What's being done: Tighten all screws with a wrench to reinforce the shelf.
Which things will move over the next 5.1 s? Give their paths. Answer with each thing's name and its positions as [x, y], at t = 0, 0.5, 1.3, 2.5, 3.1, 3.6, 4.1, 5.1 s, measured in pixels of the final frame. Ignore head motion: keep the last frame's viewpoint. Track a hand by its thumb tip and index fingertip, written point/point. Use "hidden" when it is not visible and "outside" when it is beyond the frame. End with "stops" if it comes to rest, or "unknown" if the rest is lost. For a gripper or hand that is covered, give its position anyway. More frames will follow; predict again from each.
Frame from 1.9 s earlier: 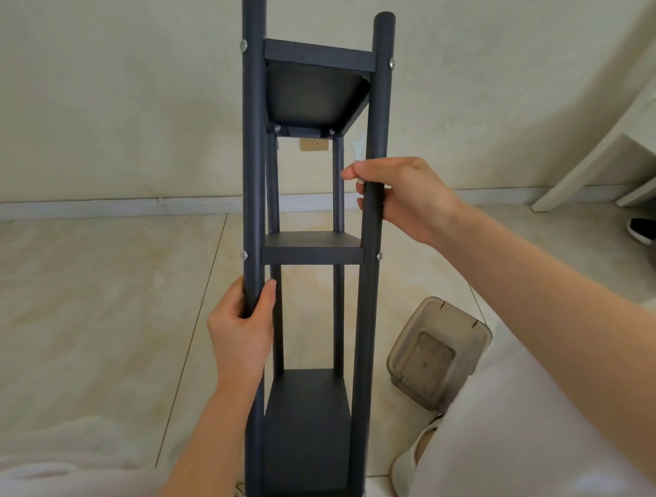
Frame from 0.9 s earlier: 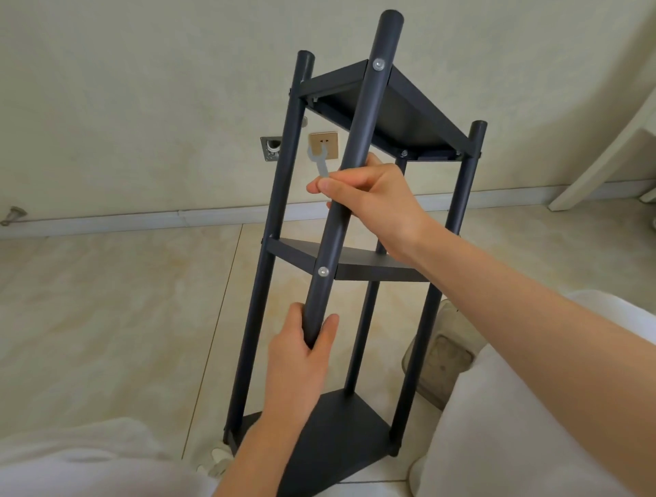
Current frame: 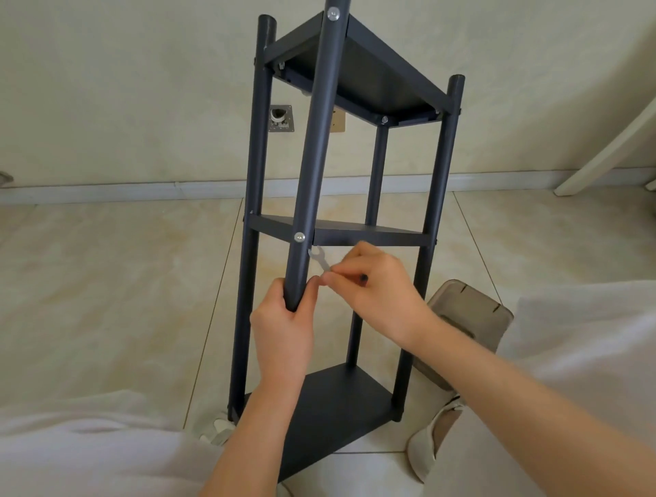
black three-tier shelf: [336, 234] [319, 235] [301, 237] [311, 237] [316, 236] stops
small silver wrench: [323, 262] [311, 264] [280, 256] [290, 264] [292, 255] [289, 255] [286, 255] [291, 255]
left hand: [317, 281]/[307, 300] [303, 280]/[291, 296] [270, 278]/[281, 295] [272, 272]/[279, 306] stops
right hand: [324, 275]/[317, 280] [315, 272]/[307, 286] [284, 258]/[279, 282] [294, 275]/[293, 298] [294, 258]/[301, 281] [286, 253]/[288, 274] [288, 262]/[288, 283] [294, 258]/[297, 284]

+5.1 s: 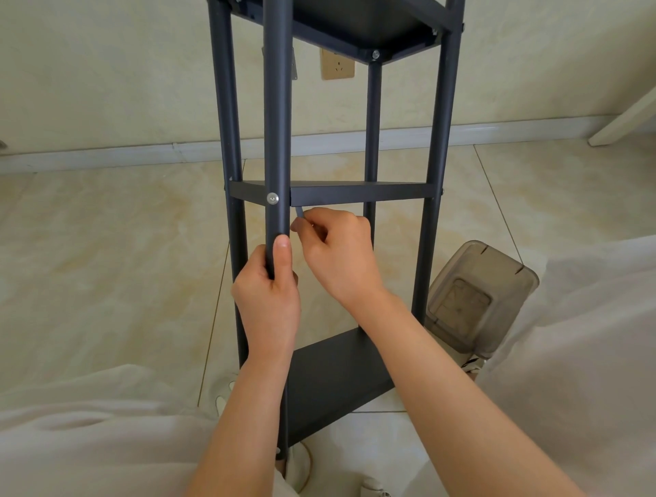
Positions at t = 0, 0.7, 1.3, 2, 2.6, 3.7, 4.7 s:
black three-tier shelf: [328, 192] [329, 192] [333, 191] [346, 188] [350, 189] [355, 199] [208, 119]
small silver wrench: [299, 213] [343, 233] [372, 246] hidden hidden [454, 293] hidden
left hand: [281, 234]/[289, 271] [282, 234]/[289, 273] [290, 229]/[294, 270] [295, 231]/[298, 271] [296, 232]/[298, 273] [259, 197]/[248, 192] outside
right hand: [303, 219]/[307, 247] [286, 215]/[287, 232] [365, 255]/[354, 258] [456, 298]/[456, 302] [453, 300]/[452, 306] [463, 127]/[473, 152] outside

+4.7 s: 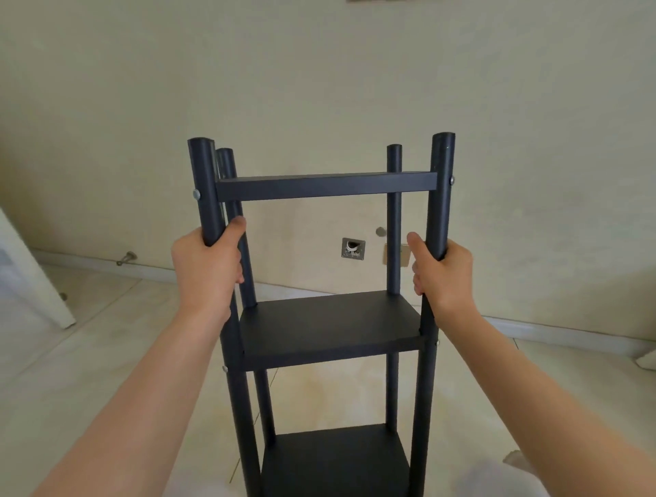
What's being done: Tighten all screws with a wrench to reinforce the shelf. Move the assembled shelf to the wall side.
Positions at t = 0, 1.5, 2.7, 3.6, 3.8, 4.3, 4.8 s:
black three-tier shelf: [330, 326] [102, 15] [30, 8] [8, 49] [31, 80] [70, 143] [82, 165]
left hand: [238, 215]/[229, 243] outside outside outside outside [4, 147]/[6, 144] [19, 168]/[27, 165]
right hand: [412, 234]/[422, 258] [209, 23]/[208, 13] [108, 6]/[118, 12] [60, 25]/[72, 53] [78, 77]/[82, 89] [85, 146]/[93, 147] [96, 172]/[100, 169]

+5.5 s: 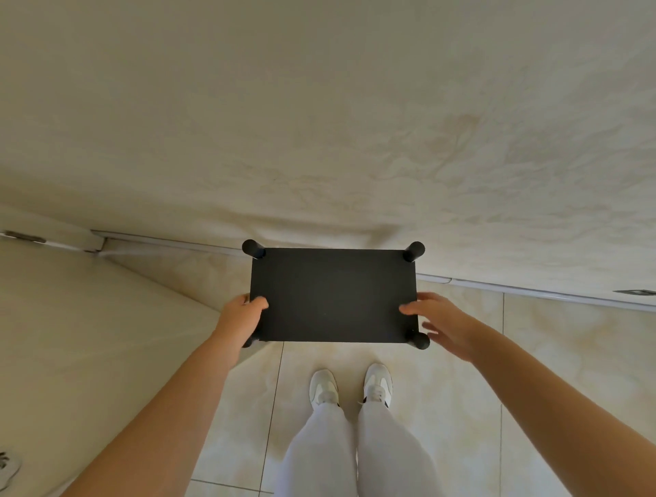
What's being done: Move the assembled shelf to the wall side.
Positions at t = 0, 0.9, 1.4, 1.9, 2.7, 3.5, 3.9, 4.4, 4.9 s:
black three-tier shelf: [334, 295] [347, 294] [330, 280] stops
left hand: [262, 301]/[264, 300] [292, 262]/[279, 258] [274, 253]/[260, 251] [271, 250]/[259, 249] [252, 271]/[253, 263] [253, 257]/[254, 248] [254, 259]/[252, 251] [253, 260]/[254, 260] [255, 267]/[255, 259]
right hand: [401, 311]/[404, 303] [419, 308]/[417, 282] [402, 287]/[400, 262] [399, 287]/[398, 260] [396, 281]/[398, 261] [395, 281]/[398, 260] [396, 280]/[398, 260] [397, 274]/[399, 257] [398, 272]/[405, 254]

